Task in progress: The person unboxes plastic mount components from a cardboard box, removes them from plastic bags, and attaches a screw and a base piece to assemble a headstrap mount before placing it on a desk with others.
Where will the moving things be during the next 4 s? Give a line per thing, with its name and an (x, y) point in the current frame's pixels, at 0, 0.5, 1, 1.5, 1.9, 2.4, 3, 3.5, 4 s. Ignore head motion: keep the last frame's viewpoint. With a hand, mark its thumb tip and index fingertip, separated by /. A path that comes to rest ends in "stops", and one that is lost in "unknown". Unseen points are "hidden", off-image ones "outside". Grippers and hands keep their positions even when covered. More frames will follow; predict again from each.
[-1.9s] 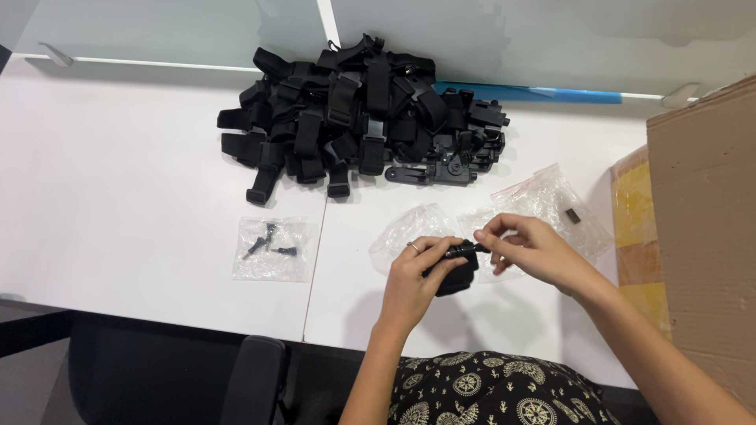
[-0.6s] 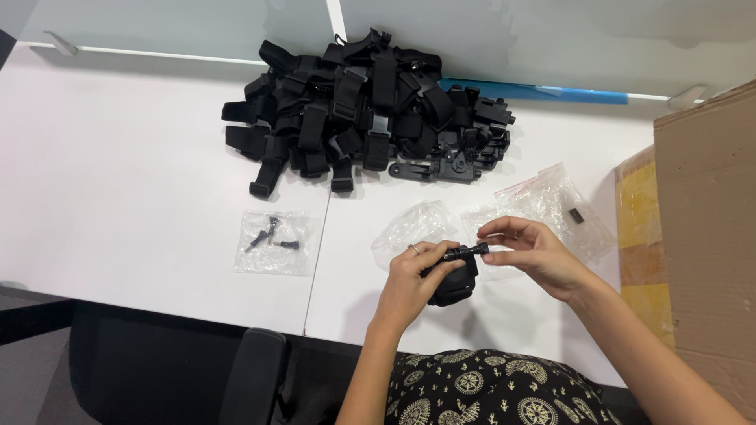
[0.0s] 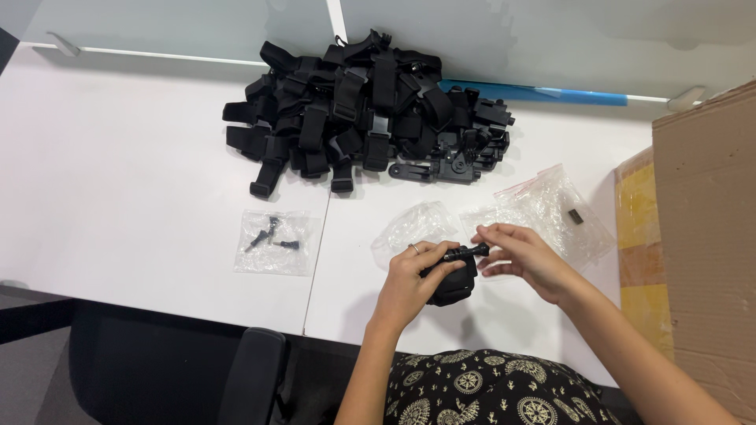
black head strap mount: (452, 276) (451, 277) (449, 278) (447, 279) (445, 279) (390, 268) (371, 286) stops
black thumbscrew: (476, 250) (476, 252) (474, 252) (473, 253) (467, 250) (459, 231) (375, 247) (314, 255) (286, 254)
left hand: (458, 266)/(459, 246) (458, 267)/(458, 248) (456, 267)/(456, 248) (455, 269)/(454, 249) (450, 266)/(449, 247) (386, 258)/(382, 247) (333, 258)/(321, 251) (287, 261)/(283, 258) (277, 264)/(275, 264)
right hand: (487, 234)/(477, 244) (486, 234)/(475, 249) (478, 232)/(475, 247) (478, 244)/(475, 246) (480, 247)/(475, 247) (475, 239)/(474, 233) (387, 250)/(386, 245) (324, 253)/(324, 250) (285, 248)/(289, 244)

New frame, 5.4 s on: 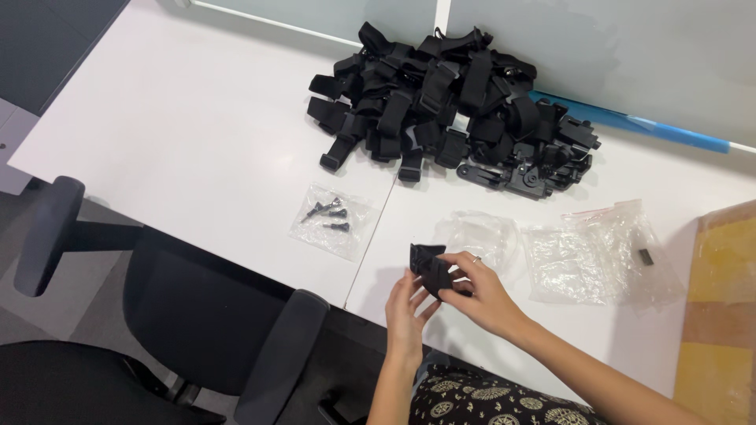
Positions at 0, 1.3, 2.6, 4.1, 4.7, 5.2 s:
black head strap mount: (430, 268) (460, 266) (448, 287) (497, 292) (470, 257) (465, 250)
left hand: (406, 276)/(422, 274) (445, 269)/(446, 255) (419, 270)/(431, 274) (446, 313)/(482, 295) (458, 294)/(437, 238) (458, 292)/(435, 227)
right hand: (443, 292)/(437, 261) (463, 300)/(468, 247) (475, 286)/(469, 260) (504, 247)/(474, 244) (537, 241)/(531, 246) (482, 285)/(491, 285)

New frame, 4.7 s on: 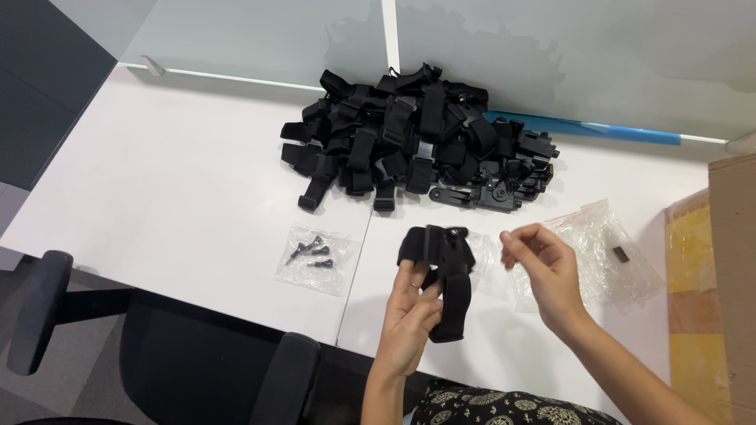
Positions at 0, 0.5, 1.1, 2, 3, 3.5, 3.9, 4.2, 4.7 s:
black head strap mount: (443, 266) (436, 260) (445, 264) (433, 268) (460, 258) (507, 221) (520, 148) (506, 129) (505, 118)
left hand: (435, 302)/(411, 252) (434, 301)/(405, 241) (446, 292)/(410, 248) (422, 296)/(404, 243) (428, 277)/(414, 255) (492, 227)/(473, 220) (502, 146)/(487, 140) (494, 124)/(468, 108) (497, 156)/(492, 149)
right hand: (503, 241)/(499, 247) (457, 291)/(467, 289) (470, 270)/(472, 281) (493, 244)/(458, 239) (480, 275)/(489, 218) (538, 225)/(541, 207) (543, 152)/(560, 147) (539, 130)/(533, 133) (519, 162)/(502, 166)

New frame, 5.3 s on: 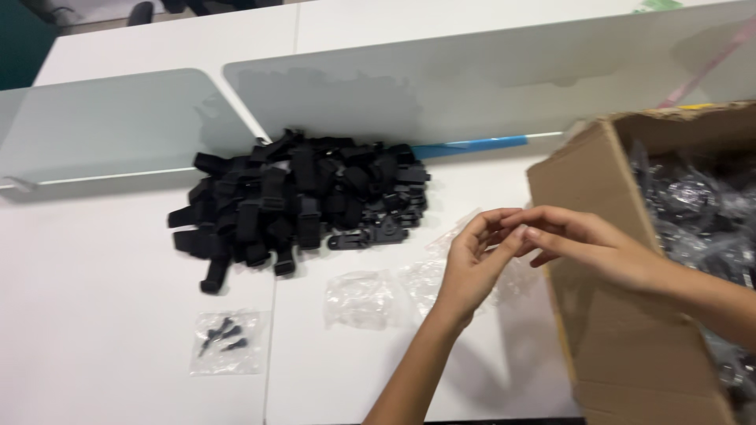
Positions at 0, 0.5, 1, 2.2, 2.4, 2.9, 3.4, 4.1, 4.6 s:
clear zip plastic bag: hidden (687, 196) (687, 196) (725, 203) (726, 193) (684, 216) (530, 262) (375, 319) (383, 349)
black head strap mount: hidden hidden (714, 215) (738, 222) (741, 210) (700, 231) (544, 263) (373, 322) (381, 350)
left hand: (520, 232)/(520, 214) (714, 248)/(698, 213) (705, 253)/(684, 223) (739, 209)/(713, 204) outside/(742, 187) (681, 216)/(666, 200) (508, 271)/(518, 258) (380, 323)/(381, 314) (386, 339)/(388, 336)
right hand: (536, 233)/(506, 226) (740, 221)/(695, 215) (722, 253)/(707, 210) (722, 253)/(737, 167) (739, 231)/(729, 187) (751, 236)/(698, 198) (586, 247)/(561, 231) (387, 335)/(383, 319) (390, 347)/(389, 333)

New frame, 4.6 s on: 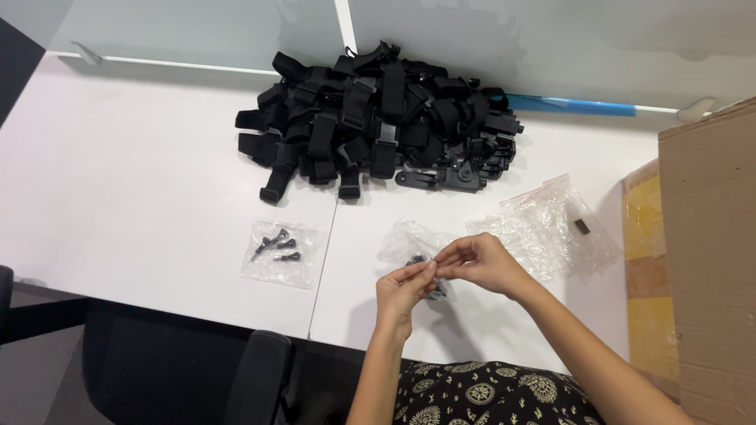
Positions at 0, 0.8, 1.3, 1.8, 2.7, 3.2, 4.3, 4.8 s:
clear zip plastic bag: (428, 276) (434, 264) (436, 263) (439, 262) (435, 269) (423, 278) (399, 316) (399, 316)
black head strap mount: (426, 276) (433, 262) (435, 262) (439, 261) (436, 267) (424, 278) (443, 275) (428, 259)
left hand: (434, 267)/(432, 266) (434, 271)/(431, 263) (428, 267)/(422, 260) (422, 269)/(418, 264) (412, 271)/(417, 270) (400, 264)/(406, 265) (434, 267)/(429, 247) (441, 259)/(435, 240)
right hand: (440, 274)/(438, 262) (444, 269)/(455, 260) (455, 264)/(447, 260) (475, 258)/(461, 249) (451, 270)/(446, 253) (439, 271)/(438, 259) (459, 250)/(459, 239) (468, 243)/(457, 239)

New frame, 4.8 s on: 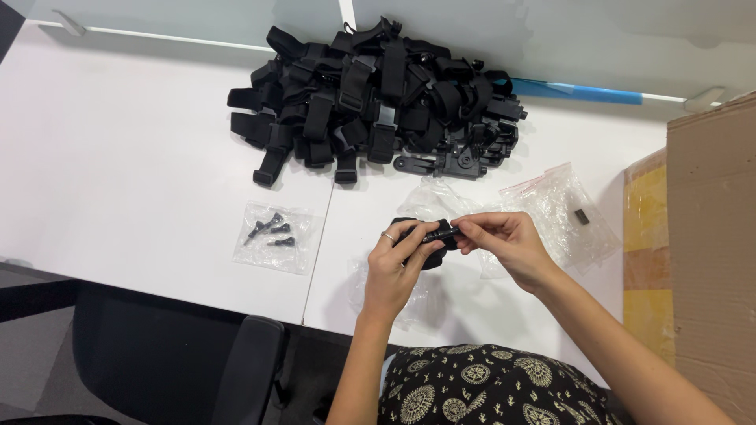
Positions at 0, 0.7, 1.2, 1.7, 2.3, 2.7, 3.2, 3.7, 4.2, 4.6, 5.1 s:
black head strap mount: (425, 243) (443, 273) (443, 261) (437, 258) (437, 259) (440, 263) (441, 262) (414, 247) (390, 236) (377, 236) (377, 236)
black thumbscrew: (449, 233) (459, 235) (471, 240) (463, 232) (466, 236) (468, 240) (475, 239) (457, 238) (441, 228) (400, 230) (315, 247)
left hand: (438, 244)/(433, 224) (434, 232)/(440, 230) (455, 251)/(454, 231) (445, 244)/(444, 226) (447, 249)/(447, 230) (452, 253)/(450, 235) (452, 251)/(449, 232) (418, 232)/(413, 218) (365, 218)/(362, 216) (307, 253)/(295, 246) (295, 247)/(292, 246)
right hand: (467, 228)/(455, 224) (469, 248)/(467, 230) (481, 226)/(474, 236) (483, 215)/(471, 223) (479, 213)/(471, 230) (482, 237)/(472, 213) (479, 246)/(479, 224) (474, 236)/(469, 230) (463, 221)/(451, 223) (423, 230)/(417, 225) (325, 255)/(327, 247)

